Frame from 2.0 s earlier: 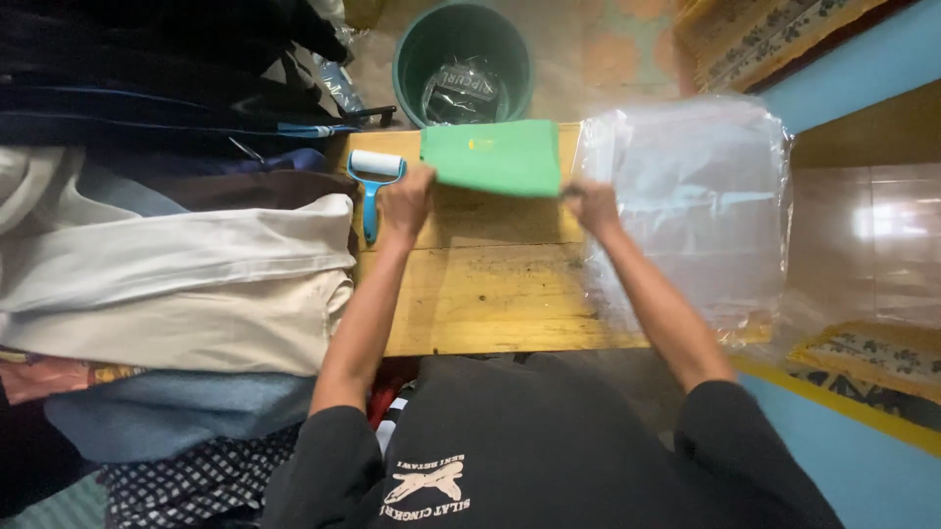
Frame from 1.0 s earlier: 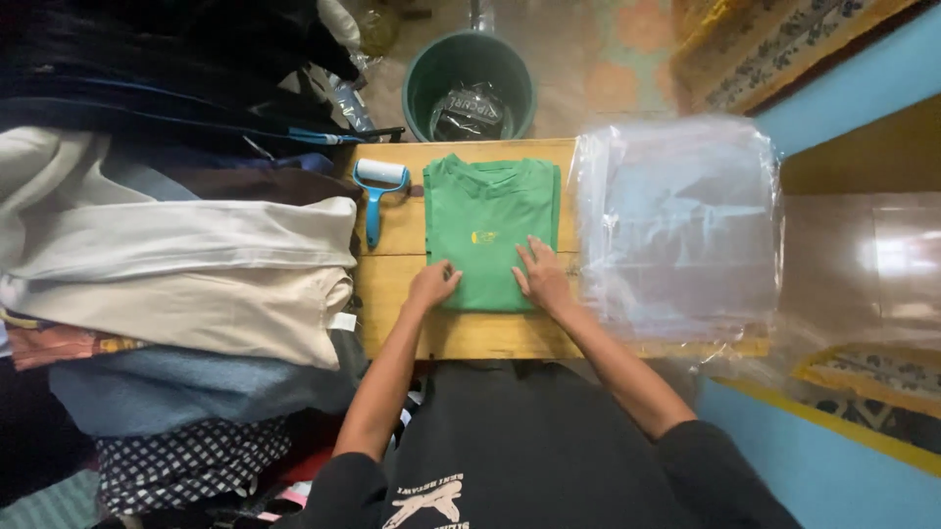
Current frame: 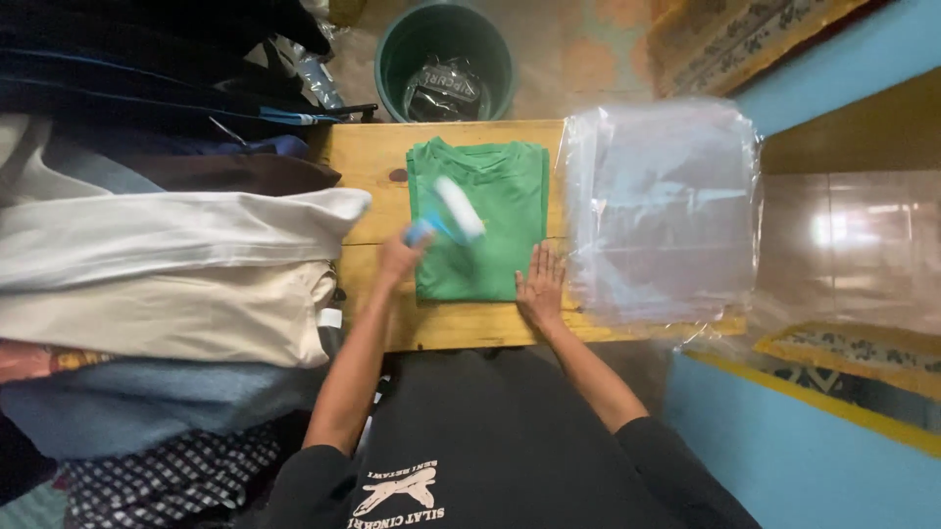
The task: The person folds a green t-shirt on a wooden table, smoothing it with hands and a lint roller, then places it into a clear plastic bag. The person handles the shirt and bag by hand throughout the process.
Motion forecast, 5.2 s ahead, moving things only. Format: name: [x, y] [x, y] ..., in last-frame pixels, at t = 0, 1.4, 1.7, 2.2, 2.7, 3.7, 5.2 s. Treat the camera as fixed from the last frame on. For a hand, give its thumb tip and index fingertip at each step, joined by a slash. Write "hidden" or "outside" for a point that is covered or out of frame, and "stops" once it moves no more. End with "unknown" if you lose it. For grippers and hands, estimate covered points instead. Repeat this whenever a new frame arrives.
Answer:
blue-handled lint roller: [445, 217] [396, 155] [507, 169] [495, 85] [394, 252] [353, 218] [353, 218]
left hand: [434, 236]/[414, 226] [384, 145]/[371, 143] [502, 166]/[492, 155] [490, 89]/[471, 77] [388, 261]/[375, 270] [474, 244]/[477, 224] [485, 252]/[481, 226]
right hand: [516, 271]/[535, 244] [511, 184]/[532, 153] [505, 235]/[522, 208] [494, 257]/[510, 227] [497, 271]/[511, 234] [617, 246]/[653, 229] [623, 255]/[640, 242]

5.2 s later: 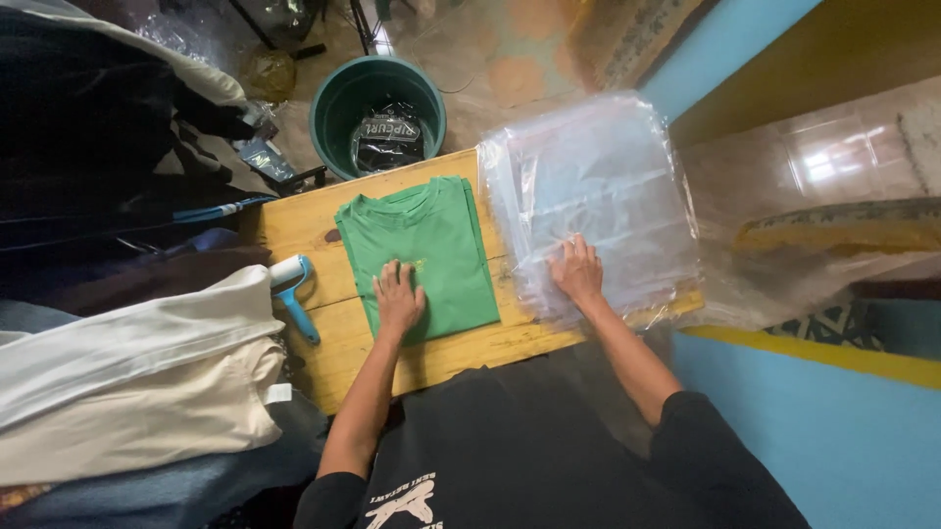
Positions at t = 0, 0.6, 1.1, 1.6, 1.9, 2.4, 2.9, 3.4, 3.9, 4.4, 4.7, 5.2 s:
clear plastic bag: [591, 210] [588, 209] [587, 207] [588, 205] [590, 206] [553, 217] [480, 272] [471, 226] [559, 209] [588, 201] stops
left hand: [421, 290]/[411, 266] [427, 295]/[413, 267] [533, 246]/[527, 223] [564, 242]/[548, 219] [548, 240]/[538, 211] [439, 206]/[463, 196] [428, 286]/[432, 278] [409, 237]/[412, 222] [475, 243]/[475, 204] [427, 285]/[397, 257] [422, 290]/[395, 262] [382, 276]/[352, 285]
right hand: [550, 261]/[563, 245] [607, 231]/[602, 236] [629, 230]/[632, 220] [596, 237]/[601, 223] [616, 202]/[619, 199] [517, 262]/[510, 261] [453, 335]/[452, 339] [506, 248]/[493, 240] [527, 182]/[524, 171] [607, 219]/[598, 218] [617, 233]/[579, 235] [448, 240]/[474, 217]

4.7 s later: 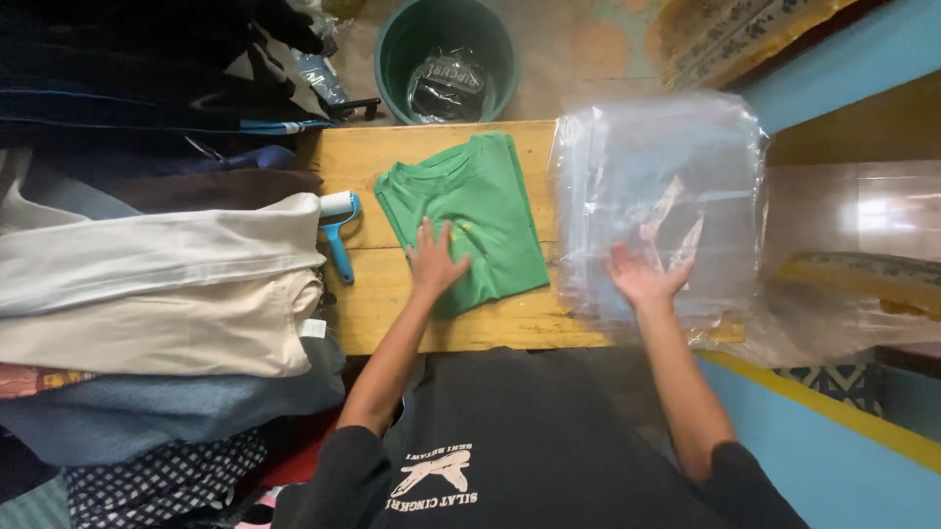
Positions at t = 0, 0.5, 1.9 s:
green t-shirt: [466, 223] [468, 230] [461, 250]
left hand: [469, 260]/[448, 225] [429, 235]/[397, 237] [422, 280]/[411, 276]
right hand: [691, 252]/[648, 244] [505, 214]/[536, 196] [509, 268]/[525, 269]

